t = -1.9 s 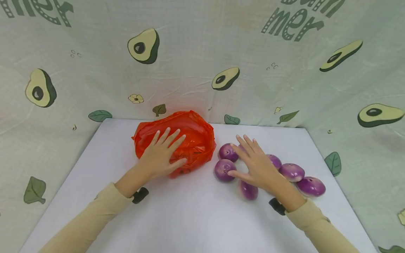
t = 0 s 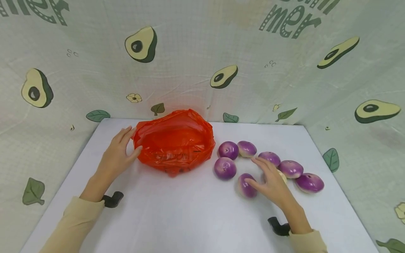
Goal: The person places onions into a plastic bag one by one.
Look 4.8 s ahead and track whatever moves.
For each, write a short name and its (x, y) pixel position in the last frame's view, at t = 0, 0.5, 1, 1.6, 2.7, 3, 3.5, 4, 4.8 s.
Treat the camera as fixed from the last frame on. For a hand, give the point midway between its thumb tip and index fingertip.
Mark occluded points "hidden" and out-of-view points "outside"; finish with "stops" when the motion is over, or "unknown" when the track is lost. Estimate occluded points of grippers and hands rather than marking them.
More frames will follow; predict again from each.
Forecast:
light purple onion: (247, 186) (247, 186) (247, 186) (247, 186) (248, 183) (248, 183) (246, 179) (239, 171) (221, 159)
left hand: (135, 139) (133, 142) (132, 143) (131, 143) (133, 145) (133, 147) (132, 150) (131, 153) (129, 157)
right hand: (252, 171) (252, 177) (251, 180) (250, 182) (249, 184) (250, 184) (248, 179) (242, 171) (221, 158)

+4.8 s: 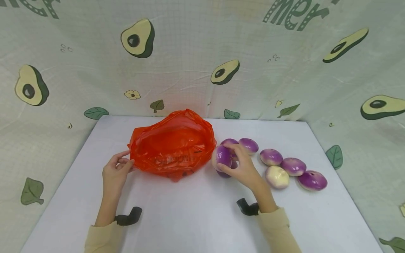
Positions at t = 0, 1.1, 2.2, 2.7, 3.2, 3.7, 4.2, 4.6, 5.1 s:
light purple onion: (222, 158) (191, 148) (181, 156) (184, 158) stops
right hand: (222, 157) (188, 148) (180, 155) (183, 150) (192, 149) (208, 154) (224, 160) (227, 165) (227, 167)

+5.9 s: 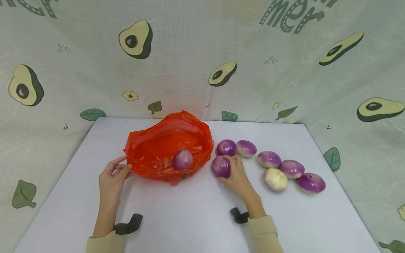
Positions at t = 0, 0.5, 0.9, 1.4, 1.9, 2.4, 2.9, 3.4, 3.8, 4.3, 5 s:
purple and cream onion: (221, 167) (221, 166) (221, 165) (220, 158) (214, 150) (202, 146) (189, 150) (179, 154) (174, 157) (169, 159) (156, 164)
right hand: (223, 170) (223, 169) (223, 167) (222, 160) (216, 153) (202, 149) (188, 152) (177, 158) (172, 159) (166, 161) (164, 165)

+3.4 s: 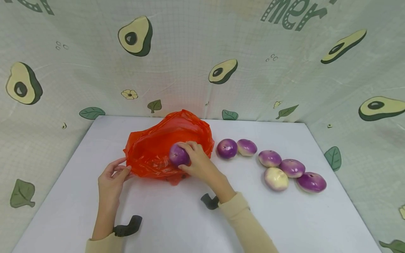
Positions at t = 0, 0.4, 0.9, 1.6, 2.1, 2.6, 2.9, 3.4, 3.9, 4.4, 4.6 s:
purple and cream onion: (179, 154) (174, 156) (169, 158) (156, 163) stops
right hand: (177, 157) (172, 158) (166, 160) (164, 164) (168, 162) (182, 158) (195, 157) (223, 157) (249, 162) (270, 167) (276, 169)

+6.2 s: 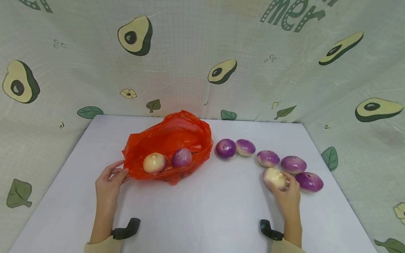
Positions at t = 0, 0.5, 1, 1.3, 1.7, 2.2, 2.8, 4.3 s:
cream-colored onion: (275, 179) (273, 179) (263, 178) (255, 178) (246, 169) (237, 159) (222, 150) (188, 148)
right hand: (279, 180) (277, 180) (267, 180) (259, 179) (251, 170) (240, 160) (223, 151) (188, 148)

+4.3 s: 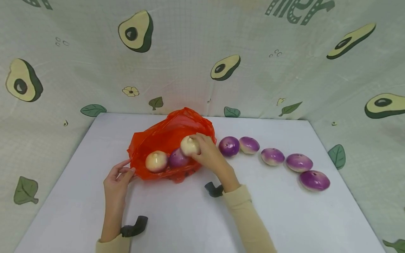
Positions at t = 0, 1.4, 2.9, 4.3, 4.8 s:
dark purple onion: (229, 146) (229, 146) (229, 146) (229, 143) (225, 137)
right hand: (190, 147) (222, 139) (234, 142) (233, 139) (230, 134)

